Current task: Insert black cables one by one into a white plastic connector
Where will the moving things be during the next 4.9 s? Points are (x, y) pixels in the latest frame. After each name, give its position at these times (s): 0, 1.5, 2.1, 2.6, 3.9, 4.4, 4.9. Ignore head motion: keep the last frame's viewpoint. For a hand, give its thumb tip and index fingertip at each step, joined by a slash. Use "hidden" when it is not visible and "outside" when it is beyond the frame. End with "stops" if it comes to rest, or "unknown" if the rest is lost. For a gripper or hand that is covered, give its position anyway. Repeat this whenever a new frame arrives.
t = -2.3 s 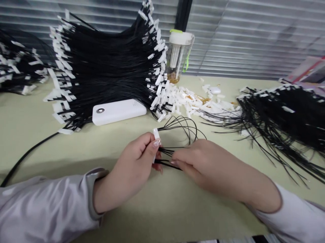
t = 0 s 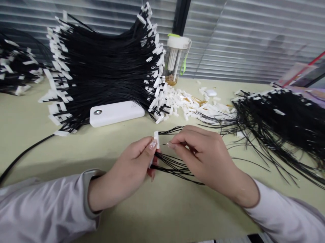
bunch of looped black cables: (174, 159) (176, 147) (170, 144) (184, 143) (175, 136) (187, 142) (190, 147)
right hand: (178, 144)/(172, 148) (186, 149)/(185, 152) (176, 158)/(179, 164) unknown

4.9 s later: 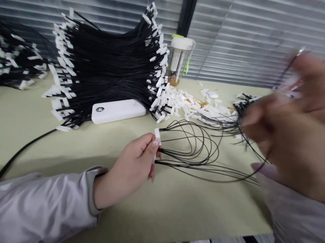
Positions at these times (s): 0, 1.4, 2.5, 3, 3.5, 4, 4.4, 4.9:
white plastic connector: (157, 136) (157, 137) (159, 139) (158, 138) (155, 136) (142, 126) (147, 128) (151, 130)
bunch of looped black cables: (190, 147) (176, 154) (176, 158) (173, 159) (175, 154) (176, 134) (174, 136) (176, 137)
left hand: (160, 140)/(159, 154) (160, 142)/(159, 156) (162, 145)/(158, 161) (161, 143)/(156, 160) (159, 139)/(157, 154) (147, 129)/(150, 139) (151, 133)/(153, 147) (154, 135)/(156, 149)

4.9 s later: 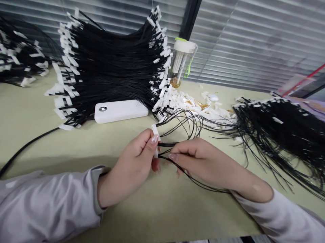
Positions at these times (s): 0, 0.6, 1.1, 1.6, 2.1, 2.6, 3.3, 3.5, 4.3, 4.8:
white plastic connector: (155, 131) (155, 131) (152, 128) (155, 131) (158, 133) (157, 133) (158, 134) (157, 134) (160, 137) (154, 132)
bunch of looped black cables: (180, 138) (182, 137) (185, 137) (189, 142) (178, 150) (179, 150) (178, 152) (178, 152) (175, 157) (174, 142)
left hand: (158, 136)/(159, 149) (158, 137)/(161, 148) (156, 132)/(157, 145) (157, 135)/(159, 147) (159, 136)/(161, 150) (158, 136)/(161, 148) (159, 137)/(161, 151) (159, 136)/(160, 152) (163, 140)/(159, 158) (157, 135)/(157, 150)
right hand: (172, 156)/(177, 173) (175, 158)/(172, 169) (253, 121)/(243, 123) (227, 128)/(227, 110) (183, 144)/(175, 146) (185, 143)/(180, 147) (184, 145)/(178, 148) (185, 144)/(180, 147) (177, 146)/(171, 147) (182, 162)/(187, 170)

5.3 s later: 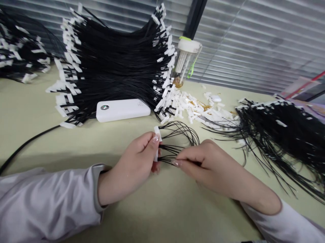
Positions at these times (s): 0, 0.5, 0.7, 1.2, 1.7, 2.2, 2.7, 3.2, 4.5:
white plastic connector: (157, 133) (157, 133) (159, 133) (161, 135) (162, 136) (164, 139) (164, 138) (163, 139) (166, 141)
bunch of looped black cables: (179, 144) (186, 146) (187, 147) (181, 154) (182, 157) (176, 166) (179, 160) (176, 161) (180, 165)
left hand: (161, 136)/(161, 150) (160, 136)/(161, 150) (162, 137)/(163, 151) (163, 138)/(164, 153) (166, 140)/(164, 156) (167, 145)/(165, 161) (166, 143)/(163, 160) (167, 144)/(163, 160) (168, 148)/(165, 162)
right hand: (178, 163)/(191, 177) (269, 105)/(269, 90) (273, 103)/(272, 89) (188, 143)/(191, 151) (186, 146)/(188, 155) (177, 149)/(175, 155) (182, 148)/(175, 154) (182, 152)/(176, 157) (183, 154)/(177, 160)

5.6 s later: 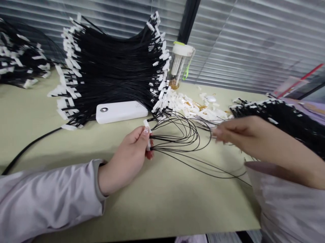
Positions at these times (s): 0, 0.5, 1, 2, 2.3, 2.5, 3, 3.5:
white plastic connector: (147, 126) (146, 125) (143, 125) (158, 133) stops
bunch of looped black cables: (180, 137) (178, 133) (175, 131) (183, 155) (182, 156) stops
left hand: (152, 129)/(154, 138) (151, 128)/(152, 137) (148, 126)/(150, 133) (161, 136)/(163, 148) (162, 137)/(163, 149) stops
right hand: (216, 134)/(223, 146) (202, 154)/(211, 163) (199, 179)/(212, 191) (188, 144)/(182, 147) (188, 143)/(185, 146) (188, 145)/(183, 146) (185, 148)/(178, 149) (186, 149)/(178, 150)

